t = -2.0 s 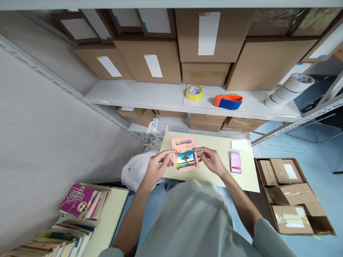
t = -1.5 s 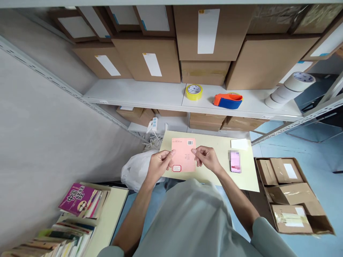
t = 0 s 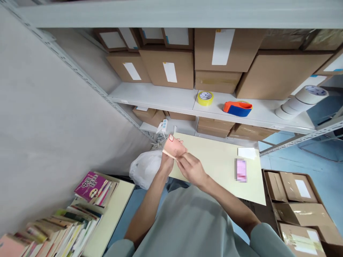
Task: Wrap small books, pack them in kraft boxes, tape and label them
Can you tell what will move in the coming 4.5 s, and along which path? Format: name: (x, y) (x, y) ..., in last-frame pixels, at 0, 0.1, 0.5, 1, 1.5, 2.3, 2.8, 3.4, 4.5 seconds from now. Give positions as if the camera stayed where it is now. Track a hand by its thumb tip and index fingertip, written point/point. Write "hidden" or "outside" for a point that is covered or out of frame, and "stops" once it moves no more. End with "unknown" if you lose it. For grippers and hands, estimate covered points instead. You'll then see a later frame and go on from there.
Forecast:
small pink book: (174, 148) (172, 149) (177, 154) (179, 162) (178, 144) stops
white foam wrapping sheet: hidden hidden hidden hidden hidden hidden (144, 160) (144, 155) (165, 163)
left hand: (177, 144)/(179, 141) (172, 142)/(177, 141) (172, 157)/(172, 153) (171, 162)/(172, 159) (162, 152)/(164, 147) (152, 166)/(153, 166) (138, 162)/(142, 158) (139, 158)/(143, 147) (153, 155)/(152, 154)
right hand: (178, 160)/(174, 161) (174, 165)/(168, 164) (182, 153)/(183, 156) (182, 159)/(183, 161) (178, 148)/(181, 148) (161, 164)/(164, 165) (146, 165)/(151, 155) (151, 154)/(150, 153) (183, 153)/(188, 161)

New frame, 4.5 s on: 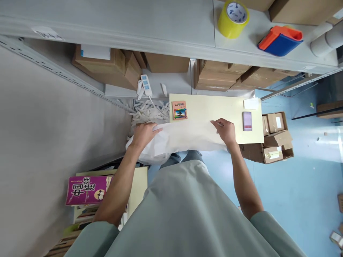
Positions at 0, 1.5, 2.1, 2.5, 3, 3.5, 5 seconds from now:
small pink book: (180, 110) (180, 110) (180, 110) (180, 110) (180, 110) (180, 110) (179, 102)
white foam wrapping sheet: (185, 136) (210, 121) stops
left hand: (161, 130)/(158, 129) (206, 123)/(203, 116) (202, 126)/(190, 116) (198, 125)/(187, 115) (206, 124)/(202, 115) (197, 123)/(186, 115) (179, 104)/(175, 107)
right hand: (211, 119)/(214, 127) (216, 122)/(217, 116) (216, 127)/(218, 116) (221, 125)/(224, 115) (213, 123)/(215, 115) (222, 124)/(227, 115) (186, 122)/(185, 114)

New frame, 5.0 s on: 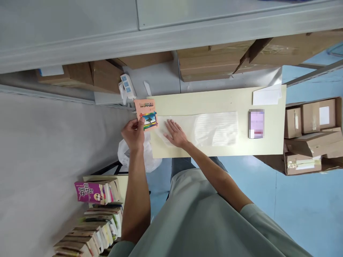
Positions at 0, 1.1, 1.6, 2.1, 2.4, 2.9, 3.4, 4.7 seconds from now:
small pink book: (146, 114) (215, 129) (216, 129) (214, 129) (214, 127) (214, 129) (213, 126) (198, 129)
white foam wrapping sheet: (196, 129) (196, 129) (195, 130) (190, 129) (187, 129) (187, 129) (186, 129) (180, 130)
left hand: (144, 118)/(143, 121) (211, 133)/(209, 134) (212, 132)/(210, 133) (211, 132)/(209, 132) (211, 133)/(207, 129) (212, 136)/(212, 133) (226, 133)/(213, 127) (198, 139)/(203, 149)
right hand: (165, 134)/(166, 122) (229, 135)/(227, 136) (237, 135)/(237, 139) (218, 138)/(217, 130) (212, 140)/(211, 129) (218, 124)/(212, 121) (216, 123)/(213, 121) (199, 116)/(200, 117)

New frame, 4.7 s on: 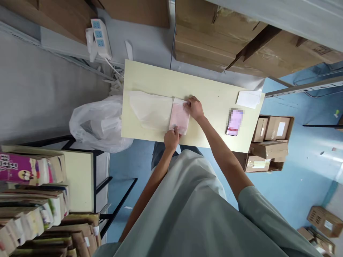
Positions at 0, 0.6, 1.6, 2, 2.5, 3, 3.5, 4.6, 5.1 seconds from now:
small pink book: (180, 117) (180, 116) (183, 114) (180, 116) (183, 118) (192, 117) (183, 116) (148, 95) (141, 92)
white foam wrapping sheet: (160, 113) (161, 112) (169, 112) (169, 114) (174, 114) (185, 115) (183, 116) (148, 95) (141, 92)
left hand: (177, 127)/(180, 138) (169, 120)/(173, 110) (175, 128)/(172, 114) (168, 127)/(168, 115) (174, 128)/(177, 115) (181, 123)/(184, 113) (167, 123)/(167, 117) (140, 104)/(143, 95) (132, 109)/(136, 98)
right hand: (183, 103)/(185, 105) (187, 120)/(189, 117) (178, 122)/(176, 118) (172, 119)/(170, 116) (190, 121)/(190, 120) (192, 124)/(193, 121) (175, 121)/(175, 118) (160, 103)/(158, 103) (157, 105)/(154, 103)

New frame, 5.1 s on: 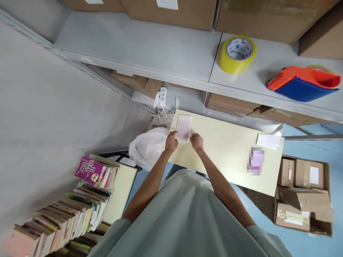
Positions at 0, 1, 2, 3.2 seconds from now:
left hand: (175, 139)/(180, 132) (120, 230)/(121, 219) outside outside
right hand: (192, 138)/(190, 136) (154, 202)/(159, 197) outside outside

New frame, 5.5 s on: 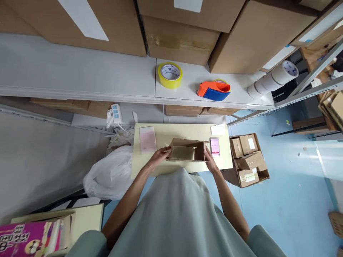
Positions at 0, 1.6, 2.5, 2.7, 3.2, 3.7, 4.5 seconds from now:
left hand: (172, 150)/(173, 148) (179, 147)/(173, 144) (175, 153)/(177, 142) (175, 151)/(178, 144) (175, 151)/(178, 143) (175, 151)/(178, 143) (180, 146)/(184, 138)
right hand: (206, 149)/(201, 143) (200, 144)/(199, 135) (200, 149)/(197, 144) (199, 147)/(194, 147) (198, 146)/(193, 147) (200, 146)/(196, 148) (205, 139)/(203, 138)

